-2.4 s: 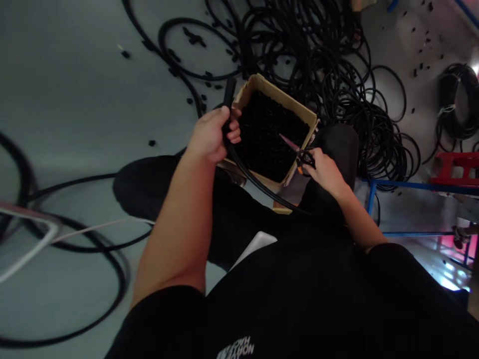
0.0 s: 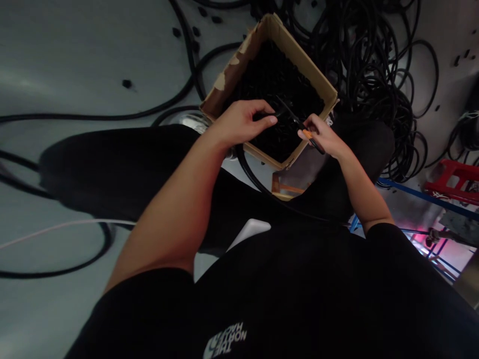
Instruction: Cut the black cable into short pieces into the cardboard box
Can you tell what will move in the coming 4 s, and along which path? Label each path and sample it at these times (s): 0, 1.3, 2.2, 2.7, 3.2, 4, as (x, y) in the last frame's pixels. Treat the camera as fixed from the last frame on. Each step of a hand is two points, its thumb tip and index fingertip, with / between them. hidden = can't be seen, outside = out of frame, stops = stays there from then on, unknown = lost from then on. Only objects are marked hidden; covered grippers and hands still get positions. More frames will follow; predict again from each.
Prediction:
black cable: (249, 173) (237, 181) (256, 178) (262, 173) stops
left hand: (282, 120)/(271, 122) (279, 115)/(271, 129) (294, 114)/(270, 106) (283, 105)/(270, 100) (288, 117)/(270, 104) (290, 118)/(267, 100)
right hand: (285, 132)/(304, 129) (290, 143)/(309, 133) (282, 127)/(295, 126) unknown

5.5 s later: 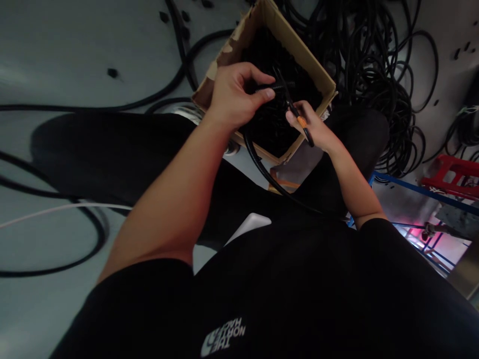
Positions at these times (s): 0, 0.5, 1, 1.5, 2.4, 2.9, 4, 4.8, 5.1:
scissors with black and orange handles: (295, 110) (297, 110) (299, 114) (302, 119) (294, 116) (292, 111) (300, 120) (298, 115) (297, 114)
black cable: (258, 165) (259, 166) (256, 168) (248, 169) (259, 172) (260, 167) (251, 166) (259, 170) (260, 169)
left hand: (282, 95)/(266, 84) (286, 100)/(270, 89) (276, 94)/(269, 88) (275, 98)/(270, 98) (285, 102)/(271, 93) (282, 98)/(266, 92) (268, 93)/(261, 87) (286, 98)/(274, 97) (278, 92)/(272, 95)
right hand: (267, 116)/(283, 111) (271, 108)/(289, 110) (278, 113)/(300, 118) (282, 126)/(302, 124) (269, 121)/(287, 118) (267, 112)/(284, 115) (280, 121)/(299, 122) unknown

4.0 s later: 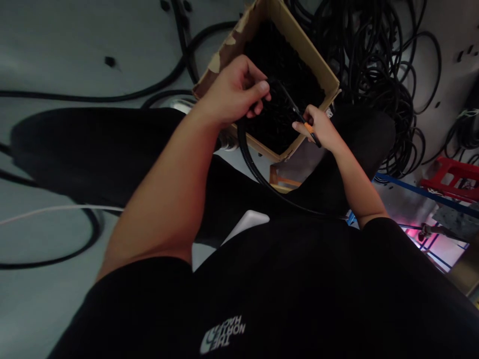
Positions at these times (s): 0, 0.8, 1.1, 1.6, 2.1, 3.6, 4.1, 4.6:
scissors with black and orange handles: (302, 118) (299, 113) (298, 111) (303, 120) (299, 118) (288, 120) (285, 120) (291, 135)
black cable: (250, 164) (258, 168) (259, 166) (253, 168) (262, 166) (254, 165) (249, 174) (245, 176)
left hand: (269, 89)/(262, 83) (288, 94)/(275, 93) (280, 88)/(274, 92) (274, 91)/(272, 96) (285, 98)/(273, 97) (281, 108)/(271, 101) (275, 120)/(270, 121) (275, 126)/(268, 131)

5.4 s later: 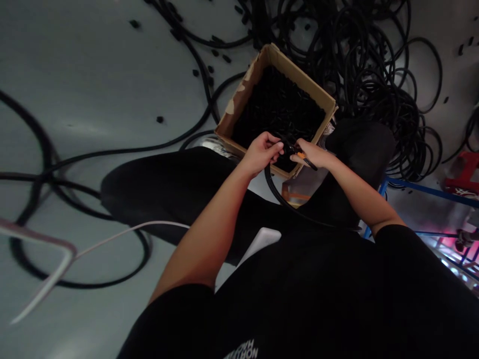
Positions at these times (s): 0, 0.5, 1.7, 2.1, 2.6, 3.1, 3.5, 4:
scissors with black and orange handles: (297, 151) (291, 147) (296, 150) (291, 143) (288, 134) (284, 139) (288, 141) (305, 139)
black cable: (273, 188) (267, 187) (269, 185) (283, 162) (283, 154) (278, 152) (281, 152) (261, 173)
left hand: (288, 146)/(275, 142) (284, 140)/(271, 141) (276, 136)/(273, 142) (270, 119)/(262, 122) (251, 100)/(261, 115) (259, 114)/(253, 120) (262, 115)/(272, 126) (241, 103)/(245, 114)
right hand: (291, 159)/(294, 151) (288, 156)/(295, 151) (290, 159)/(296, 157) (279, 155)/(284, 152) (269, 150)/(276, 143) (265, 158)/(281, 146) (266, 157)/(285, 146) (291, 151)/(303, 142)

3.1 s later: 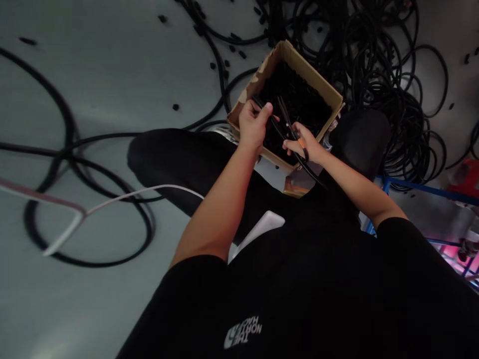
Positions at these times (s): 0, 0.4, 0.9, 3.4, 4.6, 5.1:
scissors with black and orange handles: (293, 129) (296, 131) (312, 131) (313, 139) (308, 136) (309, 140)
black cable: (286, 141) (289, 141) (268, 160) (259, 177) (269, 177) (269, 183)
left hand: (272, 101)/(265, 109) (274, 102)/(281, 115) (256, 90)/(258, 103) (284, 127)/(277, 137) (287, 125)/(275, 127) (296, 133)/(286, 136)
right hand: (273, 145)/(289, 135) (275, 144)/(293, 136) (298, 141)/(310, 134) (304, 149)/(318, 144) (299, 150)/(314, 136) (297, 152)/(308, 139)

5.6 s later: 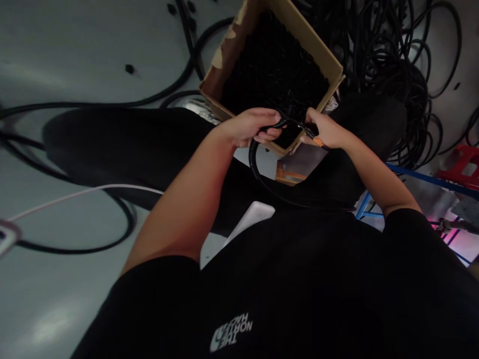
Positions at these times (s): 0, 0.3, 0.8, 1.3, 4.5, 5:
scissors with black and orange handles: (306, 129) (308, 123) (309, 118) (307, 111) (379, 210) (368, 213)
black cable: (256, 174) (259, 173) (275, 162) (270, 151) (281, 184) (103, 83)
left hand: (285, 122)/(274, 122) (286, 115)/(274, 115) (280, 98)/(274, 99) (242, 67)/(238, 68) (179, 26)/(184, 42) unknown
right hand: (299, 140)/(306, 125) (292, 134)/(310, 121) (295, 129)/(306, 121) (292, 123)/(307, 117) (366, 222)/(368, 209) (363, 217)/(363, 215)

